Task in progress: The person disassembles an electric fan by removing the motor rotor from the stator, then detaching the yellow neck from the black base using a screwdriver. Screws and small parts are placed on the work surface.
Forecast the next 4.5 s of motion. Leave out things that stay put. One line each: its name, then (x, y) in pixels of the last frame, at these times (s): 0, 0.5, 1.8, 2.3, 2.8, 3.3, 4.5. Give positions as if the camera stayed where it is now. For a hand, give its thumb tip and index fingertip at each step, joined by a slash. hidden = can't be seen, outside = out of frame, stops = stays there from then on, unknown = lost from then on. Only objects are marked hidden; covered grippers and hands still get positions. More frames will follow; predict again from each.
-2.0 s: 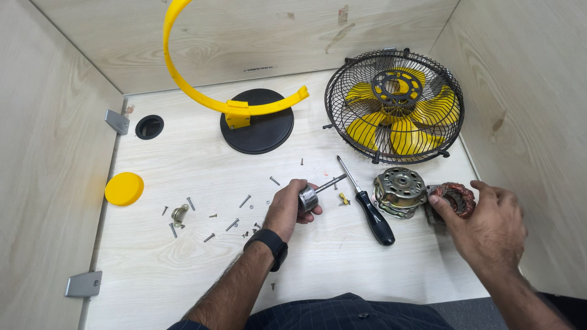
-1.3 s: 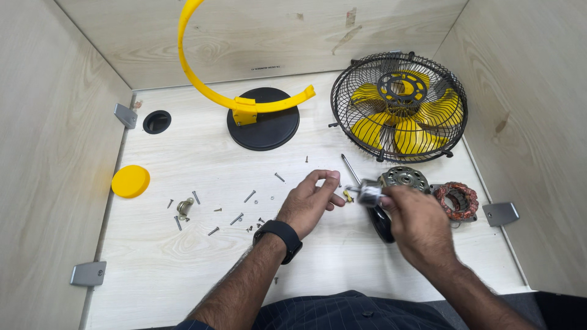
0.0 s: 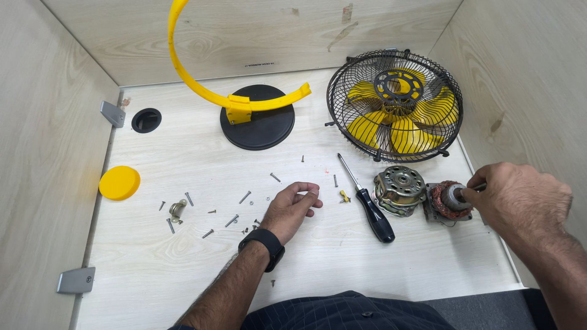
fan stand with yellow neck and black base: (238, 109) (238, 109) (235, 105) (240, 107) (224, 104) (209, 126) (221, 112)
left hand: (314, 190)/(316, 192) (321, 192)/(323, 192) (233, 124)/(218, 108) (248, 121)/(230, 115) (226, 108)/(214, 109) (213, 128)/(199, 126) (209, 104)/(205, 84)
right hand: (470, 201)/(486, 199) (460, 195)/(470, 195) (324, 233)/(325, 215) (325, 228)/(326, 208) (309, 229)/(297, 199) (315, 227)/(307, 205) (371, 217)/(374, 195)

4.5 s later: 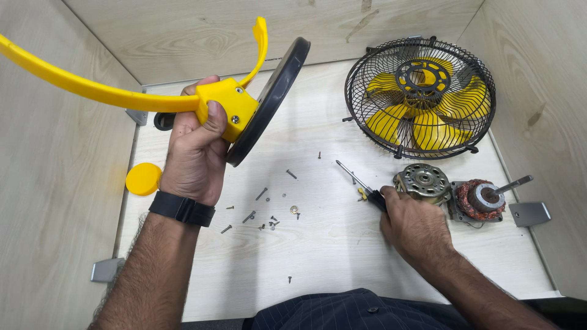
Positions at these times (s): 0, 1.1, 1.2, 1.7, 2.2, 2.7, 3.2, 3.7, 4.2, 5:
fan stand with yellow neck and black base: (227, 107) (262, 127) (265, 129) (273, 136) (276, 139) (272, 137) (266, 133) (281, 148) (287, 167) (275, 142)
black-handled screwdriver: (377, 199) (395, 147) (391, 149) (389, 155) (392, 161) (387, 164) (385, 151) (386, 174) (392, 187) (395, 166)
left hand: (215, 99)/(214, 81) (267, 123)/(267, 97) (272, 127)/(271, 98) (285, 137)/(282, 107) (292, 143)/(288, 111) (289, 144)/(286, 113) (286, 134)/(281, 108) (299, 143)/(294, 124) (304, 173)/(301, 140) (292, 157)/(287, 115)
right hand: (387, 213)/(391, 190) (397, 164)/(403, 145) (387, 168)/(398, 148) (394, 172)/(411, 157) (388, 171)/(395, 160) (392, 171)/(400, 167) (386, 175)/(391, 143) (390, 179)/(405, 174) (401, 186)/(404, 186) (416, 175)/(432, 175)

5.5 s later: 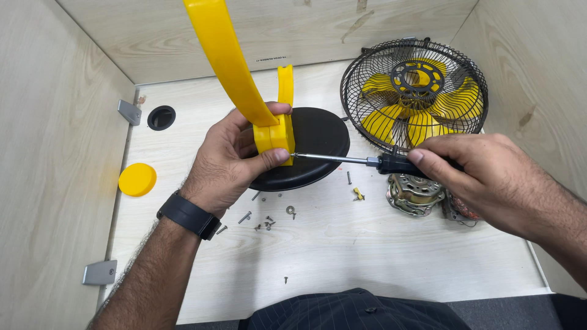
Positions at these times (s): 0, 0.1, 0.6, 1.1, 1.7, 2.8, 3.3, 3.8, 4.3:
fan stand with yellow neck and black base: (274, 137) (274, 136) (273, 134) (276, 139) (280, 150) (279, 147) (278, 145) stops
black-handled screwdriver: (390, 164) (390, 161) (390, 162) (392, 161) (393, 159) (394, 150) (394, 160) (390, 150) (394, 154)
left hand: (291, 156)/(286, 110) (291, 156)/(286, 111) (290, 156)/(286, 106) (295, 161)/(292, 113) (296, 171)/(294, 127) (296, 167)/(293, 123) (296, 166)/(293, 121) stops
right hand: (424, 160)/(426, 163) (417, 172)/(425, 160) (430, 156)/(424, 161) (409, 185)/(419, 160) (423, 167)/(426, 145) (432, 146)/(439, 122) (461, 124)/(438, 139) (430, 161)/(432, 142) (454, 126)/(441, 120)

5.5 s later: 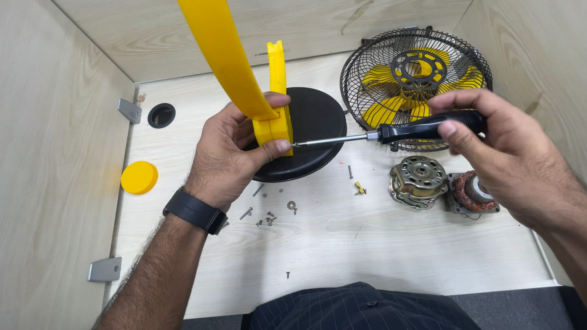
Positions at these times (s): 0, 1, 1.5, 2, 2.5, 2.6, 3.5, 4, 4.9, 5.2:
right hand: (442, 135)/(436, 107) (454, 120)/(441, 116) (443, 135)/(457, 117) (458, 119)/(462, 92) (492, 90)/(449, 115) (492, 92)/(447, 99) (472, 90)/(442, 122) (439, 134)/(444, 107) (433, 130)/(433, 107) (490, 62)/(457, 49)

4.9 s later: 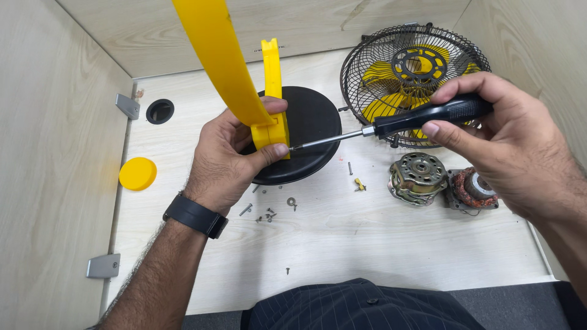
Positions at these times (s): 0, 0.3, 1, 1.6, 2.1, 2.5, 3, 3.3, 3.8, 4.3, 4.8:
fan stand with yellow neck and black base: (271, 132) (274, 131) (270, 131) (273, 132) (268, 123) (273, 122) (267, 120) (269, 120) (271, 128) (260, 116) (263, 118)
black-handled screwdriver: (388, 126) (396, 131) (387, 128) (390, 134) (388, 124) (397, 128) (388, 124) (390, 122) (392, 133) (382, 115) (388, 125)
left hand: (287, 153)/(284, 109) (292, 151)/(287, 106) (287, 151)/(284, 107) (291, 152)/(287, 108) (287, 144)/(283, 99) (292, 142)/(287, 95) (286, 141)/(283, 96) (288, 141)/(283, 97) (291, 146)/(287, 103) (280, 136)/(275, 91) (284, 138)/(277, 91)
right hand: (433, 127)/(434, 104) (492, 57)/(458, 45) (436, 133)/(439, 106) (456, 97)/(435, 113) (441, 124)/(433, 99) (483, 72)/(458, 79) (442, 109)/(437, 119) (444, 115)/(459, 83) (465, 78)/(436, 105) (433, 115)/(440, 93) (461, 66)/(431, 103)

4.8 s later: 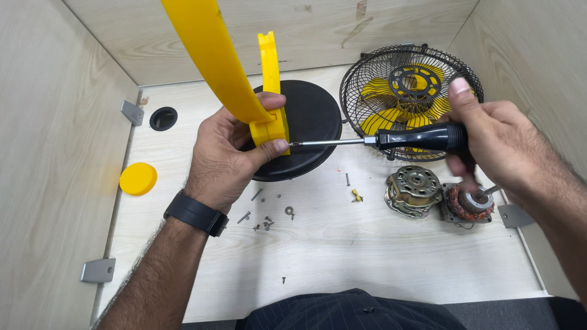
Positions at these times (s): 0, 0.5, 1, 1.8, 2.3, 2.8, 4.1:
fan stand with yellow neck and black base: (270, 128) (270, 130) (272, 131) (272, 131) (267, 126) (270, 141) (282, 150)
black-handled screwdriver: (389, 139) (386, 129) (387, 128) (390, 125) (385, 142) (384, 135) (397, 153)
left hand: (289, 148)/(283, 104) (289, 150)/(285, 104) (290, 151)/(284, 108) (291, 151)/(286, 107) (285, 147)/(279, 102) (288, 157)/(286, 116) (300, 167)/(297, 127)
right hand: (459, 85)/(431, 119) (446, 99)/(444, 85) (457, 108)/(438, 81) (455, 105)/(444, 86) (462, 95)/(440, 135) (453, 108)/(450, 89) (489, 90)/(462, 90)

